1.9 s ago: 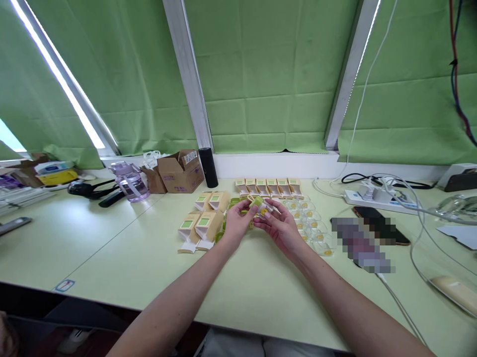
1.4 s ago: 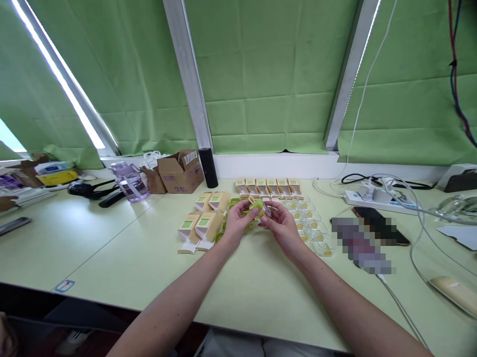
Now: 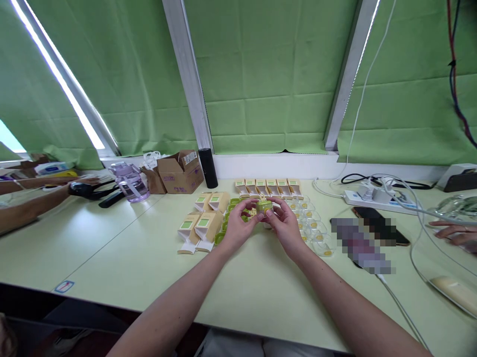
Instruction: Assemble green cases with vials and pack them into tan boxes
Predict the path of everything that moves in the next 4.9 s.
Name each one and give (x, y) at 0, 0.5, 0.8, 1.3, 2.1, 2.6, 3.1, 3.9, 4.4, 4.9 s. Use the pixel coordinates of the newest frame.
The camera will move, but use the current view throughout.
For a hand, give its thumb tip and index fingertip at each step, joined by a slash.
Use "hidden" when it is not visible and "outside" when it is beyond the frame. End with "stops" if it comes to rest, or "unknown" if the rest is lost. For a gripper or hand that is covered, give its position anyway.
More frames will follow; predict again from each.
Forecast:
clear case with green lid: (264, 207) (271, 206) (266, 206) (264, 209) (263, 215) (266, 239) (267, 244) stops
small tan box with green label: (240, 185) (240, 185) (240, 185) (240, 185) (240, 185) (240, 185) (240, 185) (240, 185) (238, 184) (256, 182)
left hand: (263, 214)/(259, 203) (258, 208)/(256, 202) (258, 207)/(254, 204) (266, 218)/(258, 200) (263, 225)/(262, 209) (268, 253)/(267, 235) (264, 228)/(262, 217) (244, 199)/(243, 191) (238, 189)/(233, 190) (248, 204)/(245, 188)
right hand: (265, 210)/(268, 200) (276, 205)/(271, 204) (275, 205)/(271, 202) (265, 215)/(276, 197) (284, 211)/(290, 193) (287, 208)/(291, 196) (288, 207)/(292, 196) (286, 205)/(288, 196) (286, 205)/(289, 196) (270, 203)/(277, 198)

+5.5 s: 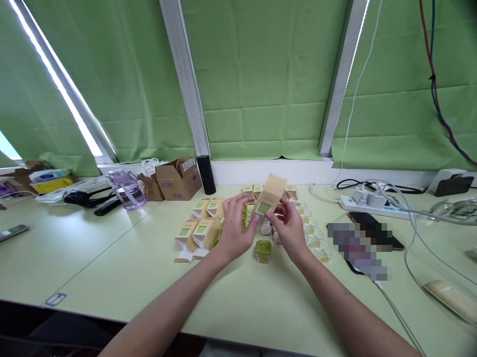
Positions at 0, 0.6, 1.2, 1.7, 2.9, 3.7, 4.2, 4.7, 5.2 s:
small tan box with green label: (271, 195) (256, 214) (244, 215) (246, 207) (253, 211) (253, 211) (254, 211) (255, 212) (257, 214)
left hand: (256, 217)/(254, 202) (248, 218)/(247, 210) (254, 223)/(239, 204) (244, 212)/(249, 200) (254, 221)/(251, 206) (254, 219)/(251, 206) (257, 221)/(252, 208) (255, 224)/(255, 204) (263, 235)/(256, 201)
right hand: (267, 211)/(273, 197) (274, 219)/(270, 200) (276, 217)/(273, 202) (272, 220)/(269, 203) (268, 218)/(262, 206) (263, 221)/(262, 206) (263, 219)/(262, 207) (265, 216)/(265, 204) (265, 215)/(266, 204)

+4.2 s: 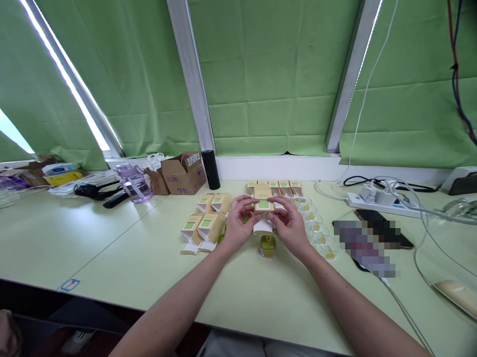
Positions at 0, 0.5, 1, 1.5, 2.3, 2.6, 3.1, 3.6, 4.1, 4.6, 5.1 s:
small tan box with green label: (263, 203) (265, 204) (267, 206) (263, 203) (260, 203) (259, 204) (260, 203) (260, 203) (261, 195) (252, 200) (246, 218)
left hand: (263, 215)/(258, 203) (261, 218)/(261, 198) (269, 229)/(262, 196) (261, 219)/(256, 197) (258, 215)/(252, 200) (258, 214)/(252, 200) unknown
right hand: (269, 213)/(268, 202) (271, 210)/(272, 199) (271, 210)/(273, 199) (274, 210)/(268, 200) (268, 216)/(266, 202) (265, 218)/(265, 202) (265, 216)/(265, 203) (265, 215)/(265, 203) (263, 219)/(260, 203) (268, 218)/(266, 200) (269, 248)/(267, 236)

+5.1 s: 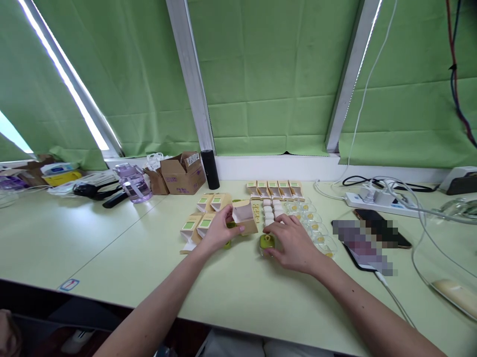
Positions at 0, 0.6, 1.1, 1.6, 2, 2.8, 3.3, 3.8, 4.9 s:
clear case with green lid: (267, 244) (275, 231) (283, 205) (283, 203) (276, 209) (271, 218) (265, 227) (262, 235) (260, 239)
small tan box with green label: (245, 218) (251, 229) (263, 238) (264, 238) (267, 240) (263, 241) (263, 243) stops
left hand: (248, 227)/(243, 213) (250, 236)/(244, 222) (261, 245)/(256, 219) (260, 226)/(265, 227) (261, 221)/(264, 216) (247, 232)/(259, 213) stops
right hand: (268, 248)/(266, 236) (276, 236)/(275, 228) (281, 208)/(283, 197) (286, 206)/(287, 195) (279, 214)/(277, 201) (273, 222)/(269, 211) (270, 231)/(265, 219) (267, 240)/(264, 232) (265, 233)/(261, 239)

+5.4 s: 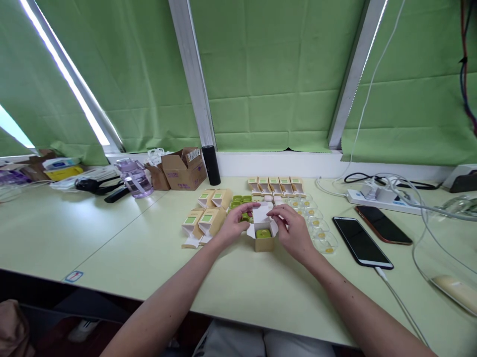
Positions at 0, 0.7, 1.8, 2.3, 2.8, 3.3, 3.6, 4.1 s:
left hand: (248, 229)/(260, 207) (256, 224)/(261, 207) (259, 228)/(260, 207) (259, 228)/(260, 208) (261, 227)/(253, 212) (262, 226)/(256, 216) (263, 227)/(256, 218) (255, 226)/(257, 225)
right hand: (276, 217)/(267, 218) (277, 219)/(276, 210) (268, 224)/(271, 212) (267, 226)/(270, 212) (267, 226)/(271, 212) (272, 223)/(271, 215) (272, 223)/(272, 224) (271, 231)/(271, 233)

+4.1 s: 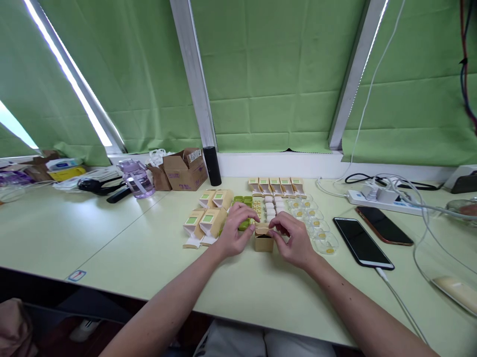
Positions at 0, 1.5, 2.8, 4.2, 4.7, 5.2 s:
small tan box with green label: (264, 239) (263, 238) (263, 239) (265, 235) (257, 211) (238, 181)
left hand: (256, 226)/(258, 225) (258, 241)/(256, 244) (251, 222)/(259, 221) (270, 239)/(271, 217) (257, 213)/(264, 196) (240, 182)/(242, 171)
right hand: (272, 231)/(272, 233) (274, 239)/(275, 246) (273, 243)/(267, 224) (285, 218)/(282, 215) (286, 216)/(282, 215) (278, 222)/(274, 221)

